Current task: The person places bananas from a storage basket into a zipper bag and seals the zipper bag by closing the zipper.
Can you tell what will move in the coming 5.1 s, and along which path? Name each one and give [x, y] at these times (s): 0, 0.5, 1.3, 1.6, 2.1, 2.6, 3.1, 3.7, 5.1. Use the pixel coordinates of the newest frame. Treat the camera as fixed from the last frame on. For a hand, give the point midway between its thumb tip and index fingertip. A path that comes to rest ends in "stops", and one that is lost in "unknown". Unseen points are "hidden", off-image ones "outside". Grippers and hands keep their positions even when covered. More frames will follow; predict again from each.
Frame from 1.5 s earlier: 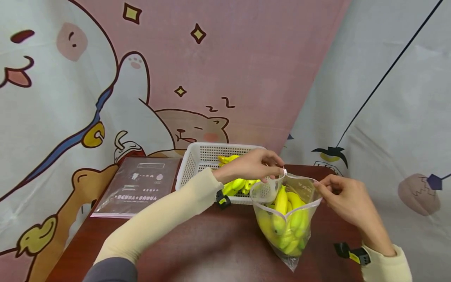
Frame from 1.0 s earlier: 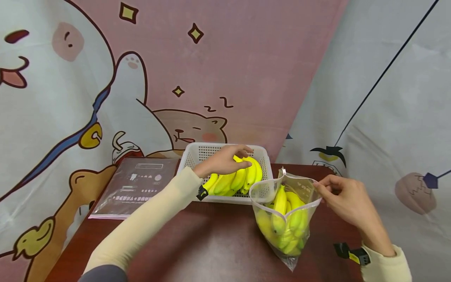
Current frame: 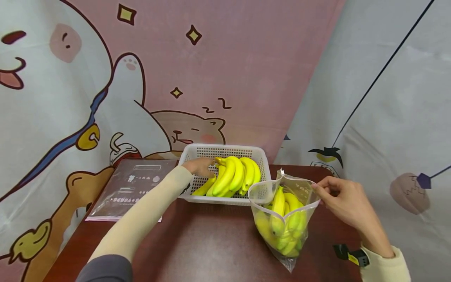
single yellow banana: [205, 187] [204, 188] [203, 186] [204, 180] [212, 170] [222, 167] [243, 168] [267, 179] [286, 200]
left hand: [221, 170] [214, 182] [216, 180] [214, 175] [218, 168] [229, 165] [250, 169] [274, 181] [291, 195]

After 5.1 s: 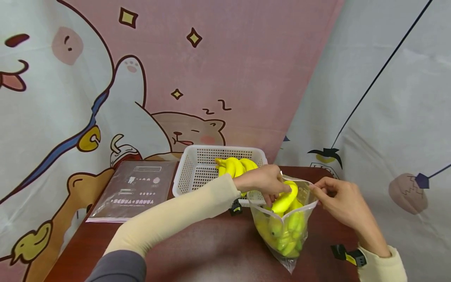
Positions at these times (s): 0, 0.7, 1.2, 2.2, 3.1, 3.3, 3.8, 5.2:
clear zipper bag filled with bananas: [284, 222] [284, 221] [284, 221] [285, 223] [259, 222] [252, 219] [245, 219] [243, 226]
single yellow banana: [286, 200] [291, 203] [291, 203] [295, 202] [267, 221] [260, 221] [251, 221] hidden
left hand: [291, 195] [297, 181] [279, 192] [278, 215] [242, 198] [231, 190] [218, 181] [268, 195]
right hand: [317, 191] [317, 191] [318, 191] [323, 185] [301, 199] [295, 203] [288, 198] [276, 196]

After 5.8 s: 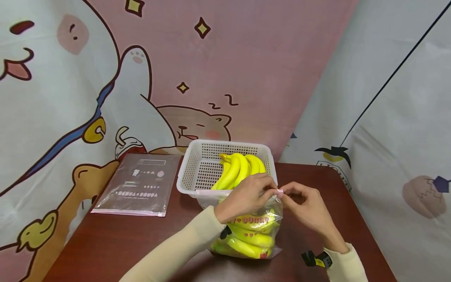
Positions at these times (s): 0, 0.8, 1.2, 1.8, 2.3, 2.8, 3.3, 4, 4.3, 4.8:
left hand: [283, 194] [269, 192] [272, 193] [274, 194] [261, 192] [248, 191] [240, 192] [228, 193] [223, 193] [212, 189]

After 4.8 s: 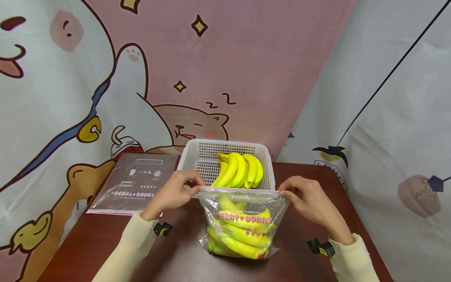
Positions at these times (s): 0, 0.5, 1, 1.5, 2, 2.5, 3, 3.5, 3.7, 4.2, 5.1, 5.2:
clear zipper bag filled with bananas: [242, 224] [242, 223] [254, 220] [267, 221] [288, 221] [306, 215] [304, 201] [299, 193] [299, 193] [299, 191] [300, 187] [299, 187]
left hand: [209, 189] [207, 192] [229, 229] [254, 225] [278, 229] [297, 209] [294, 195] [294, 193] [289, 189] [289, 201] [239, 207] [229, 203]
right hand: [286, 195] [287, 195] [300, 193] [311, 191] [320, 222] [338, 218] [337, 198] [319, 188] [310, 192] [309, 188] [311, 181] [311, 180]

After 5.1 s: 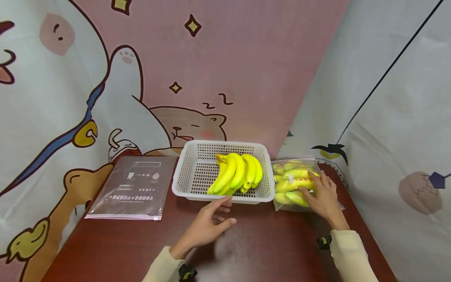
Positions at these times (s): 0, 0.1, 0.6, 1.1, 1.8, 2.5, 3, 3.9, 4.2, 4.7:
empty clear zipper bag with pink trim: [133, 186] [133, 186] [133, 186] [133, 186] [133, 186] [133, 187] [136, 191] [136, 213] [136, 214] [136, 220]
left hand: [239, 209] [229, 205] [181, 199] [152, 197] [127, 195] [126, 196] [130, 202] [136, 221] [138, 209] [137, 219]
right hand: [311, 180] [311, 180] [284, 180] [239, 186] [170, 203] [152, 224] [160, 221] [173, 220] [165, 224] [168, 225]

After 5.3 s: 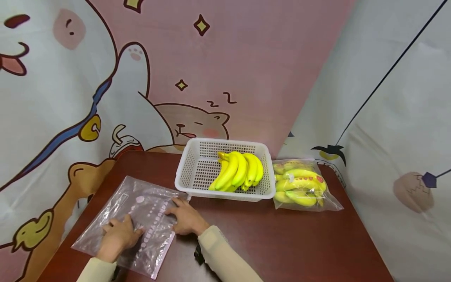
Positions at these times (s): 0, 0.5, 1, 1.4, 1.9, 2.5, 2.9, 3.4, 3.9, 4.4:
empty clear zipper bag with pink trim: [134, 222] [130, 226] [131, 228] [129, 228] [131, 239] [142, 237] [155, 208] [165, 178] [171, 192] [174, 199]
left hand: [138, 225] [138, 228] [175, 231] [172, 238] [167, 239] [166, 229] [161, 208] [116, 200] [146, 194] [153, 197]
right hand: [174, 221] [176, 220] [187, 217] [186, 221] [176, 240] [172, 236] [191, 204] [224, 185] [205, 185] [210, 190]

